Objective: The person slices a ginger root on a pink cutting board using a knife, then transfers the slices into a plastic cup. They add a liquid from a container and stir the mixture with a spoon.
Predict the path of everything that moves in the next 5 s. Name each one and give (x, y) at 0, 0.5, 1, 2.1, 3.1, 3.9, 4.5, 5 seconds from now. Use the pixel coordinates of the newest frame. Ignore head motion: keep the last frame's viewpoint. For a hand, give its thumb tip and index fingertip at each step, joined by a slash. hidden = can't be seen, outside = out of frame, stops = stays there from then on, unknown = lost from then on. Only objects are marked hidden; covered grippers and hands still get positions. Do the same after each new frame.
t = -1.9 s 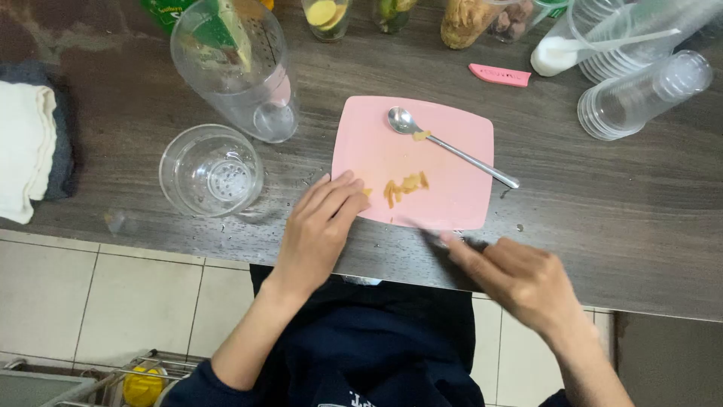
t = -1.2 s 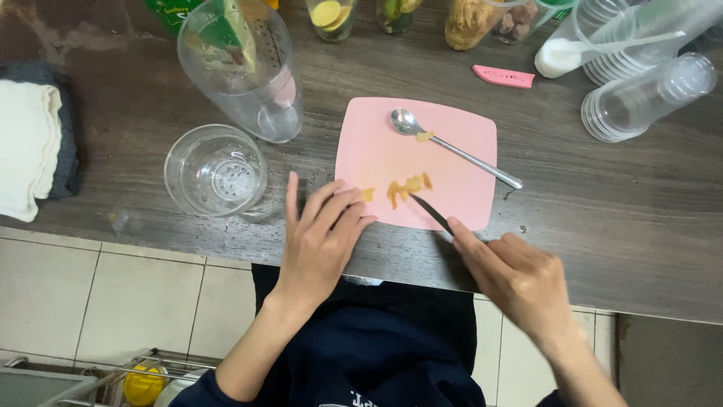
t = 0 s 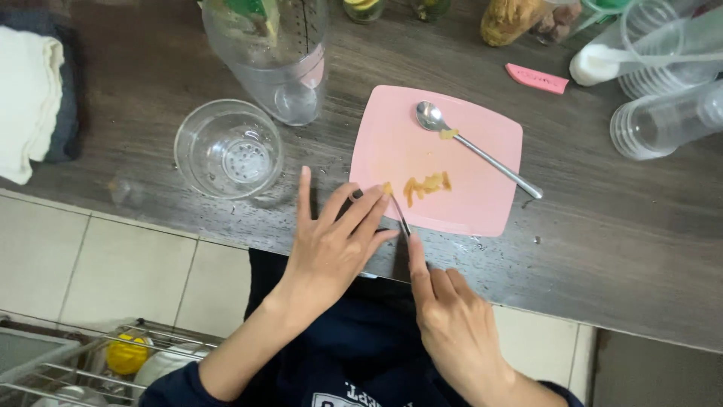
pink-handled paring knife: (409, 235) (408, 237) (405, 228) (511, 268) (547, 223) (417, 216) stops
bunch of thin ginger strips: (427, 185) (427, 185) (427, 185) (425, 184) (417, 183) (412, 187) outside (291, 83)
left hand: (397, 229)/(384, 194) (394, 235)/(379, 192) (389, 234)/(380, 191) (416, 205)/(425, 175) (412, 208)/(428, 166) (386, 207)/(383, 206) (316, 227)/(299, 227) (326, 231)/(319, 230)
right hand: (438, 290)/(415, 239) (413, 259)/(410, 229) (425, 289)/(406, 234) (461, 258)/(462, 231) (502, 207)/(500, 191) (408, 189)/(410, 182) outside outside

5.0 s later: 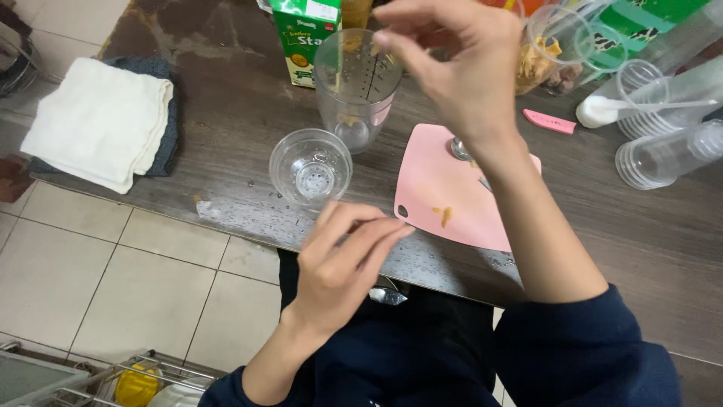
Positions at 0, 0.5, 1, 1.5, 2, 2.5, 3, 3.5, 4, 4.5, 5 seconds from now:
tall clear measuring cup: (356, 88) (356, 88) (356, 88) (356, 88) (356, 88) (356, 88) (356, 88) (359, 85) (439, 86) (494, 106) (575, 91)
white plastic spoon: (647, 106) (647, 106) (647, 106) (647, 106) (647, 106) (647, 106) (647, 106) (647, 106) (650, 96) (694, 109) outside
bunch of thin ginger strips: (351, 119) (351, 119) (351, 119) (351, 119) (351, 119) (351, 119) (351, 119) (351, 119) (408, 76) (437, 101) (424, 99)
left hand: (404, 225)/(401, 223) (407, 221)/(407, 217) (406, 219)/(407, 205) (420, 219)/(417, 213) (426, 225)/(426, 220) (390, 208)/(392, 198) (363, 135)/(314, 61) (397, 116)/(339, 7) (483, 140)/outside (507, 156)/(534, 37) (567, 150)/(598, 37)
right hand: (371, 34)/(378, 15) (381, 66)/(376, 58) (378, 94)/(408, 28) (448, 223)/(444, 212) (446, 215)/(455, 213) (374, 70)/(365, 59) (384, 45)/(383, 19) (710, 103)/outside (674, 89)/(665, 87) outside/(712, 113) outside

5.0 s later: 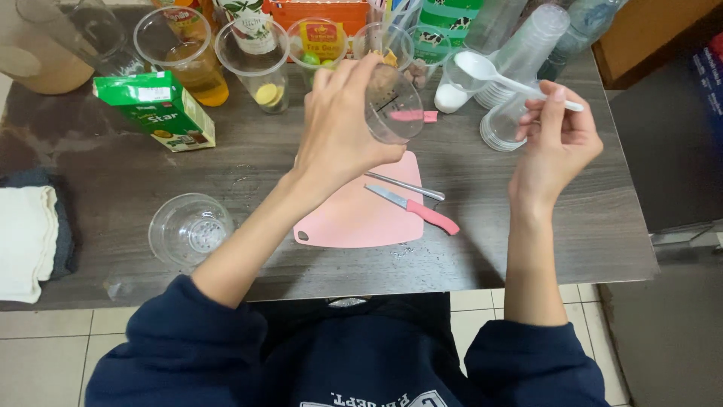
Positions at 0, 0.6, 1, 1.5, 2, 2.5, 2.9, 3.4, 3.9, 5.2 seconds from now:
tall clear measuring cup: (390, 103) (332, 108) (245, 122) (245, 144) (257, 180) (228, 162) (234, 156) stops
white plastic spoon: (516, 85) (485, 78) (496, 79) (474, 87) stops
bunch of thin ginger strips: (268, 145) (256, 146) (248, 147) (247, 159) (254, 166) (247, 176) stops
small flat ginger slice: (358, 173) (358, 173) (358, 173) (358, 173) (289, 158) hidden hidden hidden hidden hidden
left hand: (400, 153)/(380, 61) (358, 145)/(320, 69) (280, 161)/(220, 84) (276, 178)/(216, 108) (276, 218)/(233, 140) (254, 186)/(198, 122) (252, 189)/(170, 121) (78, 361)/(34, 318) outside (206, 70)/outside
right hand: (559, 89)/(542, 86) (533, 90)/(521, 90) (511, 67)/(508, 62) (363, 177)/(368, 178) (296, 161)/(294, 148) (378, 100)/(381, 100) (418, 93)/(422, 90) (421, 136)/(428, 134) (355, 155)/(352, 126) (464, 237)/(471, 217)

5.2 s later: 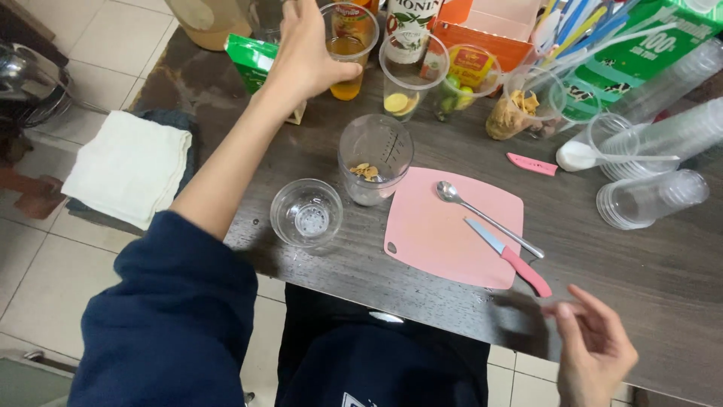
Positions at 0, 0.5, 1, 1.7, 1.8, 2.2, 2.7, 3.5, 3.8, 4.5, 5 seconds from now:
plastic cup of amber liquid: (347, 50) (348, 50) (335, 65) (303, 103) (309, 107) (318, 105) (325, 105) (334, 91) (332, 56) (353, 69) (337, 59)
right hand: (561, 305)/(575, 287) (585, 316)/(597, 303) (585, 314)/(592, 302) (530, 293)/(535, 281) (528, 293)/(534, 283) (529, 296)/(534, 286) (529, 294)/(535, 286) (532, 298)/(538, 288) (534, 300)/(540, 289) (544, 306)/(548, 294) (544, 304)/(548, 294)

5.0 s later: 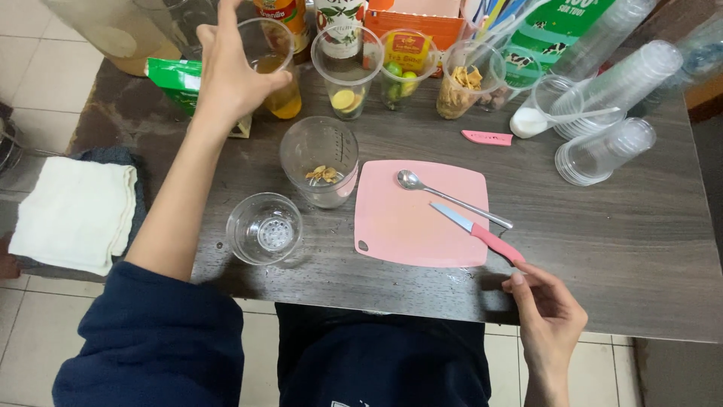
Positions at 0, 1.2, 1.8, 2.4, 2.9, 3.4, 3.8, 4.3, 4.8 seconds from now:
pink-handled paring knife: (477, 231) (477, 231) (477, 231) (477, 231) (477, 231) (477, 231) (480, 231) (484, 232) (496, 112)
plastic cup of ginger pieces: (467, 81) (466, 94) (461, 183) (477, 185) (476, 142) (461, 105) stops
ginger root chunk: hidden hidden hidden hidden (508, 141) (533, 127) (439, 194) (428, 154) (458, 103)
left hand: (287, 81)/(247, 0) (360, 241)/(353, 210) (460, 200)/(441, 157) (472, 205)/(451, 156) (483, 174)/(457, 124) (465, 145)/(437, 92) (453, 202)/(451, 188) (440, 164)/(431, 147) (456, 107)/(453, 96)
right hand: (516, 275)/(519, 264) (481, 120)/(471, 117) (476, 235)/(484, 215) (484, 202)/(490, 193) (516, 159)/(517, 141) (541, 142)/(527, 135) (446, 205)/(442, 197) (480, 235)/(482, 223) (510, 110)/(496, 78)

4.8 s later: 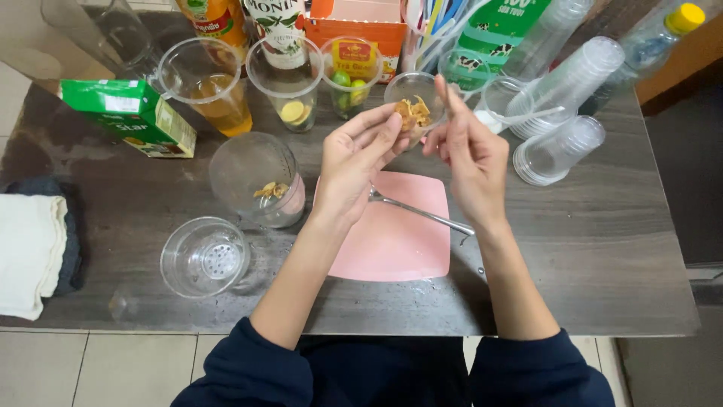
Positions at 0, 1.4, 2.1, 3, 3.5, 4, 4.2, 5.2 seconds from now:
pink-handled paring knife: (443, 122) hidden (403, 224) (399, 247) (396, 241) (394, 238) (395, 239) (400, 241)
ginger root chunk: (403, 115) (436, 168) (371, 215) (378, 224) (378, 219) stops
left hand: (399, 120)/(399, 108) (431, 170)/(426, 153) (366, 221)/(368, 202) (377, 232)/(374, 212) (374, 224)/(371, 206) (375, 225)/(370, 206) stops
right hand: (452, 121)/(436, 89) (446, 162)/(443, 134) (402, 226)/(390, 203) (397, 250)/(382, 214) (392, 244)/(384, 215) stops

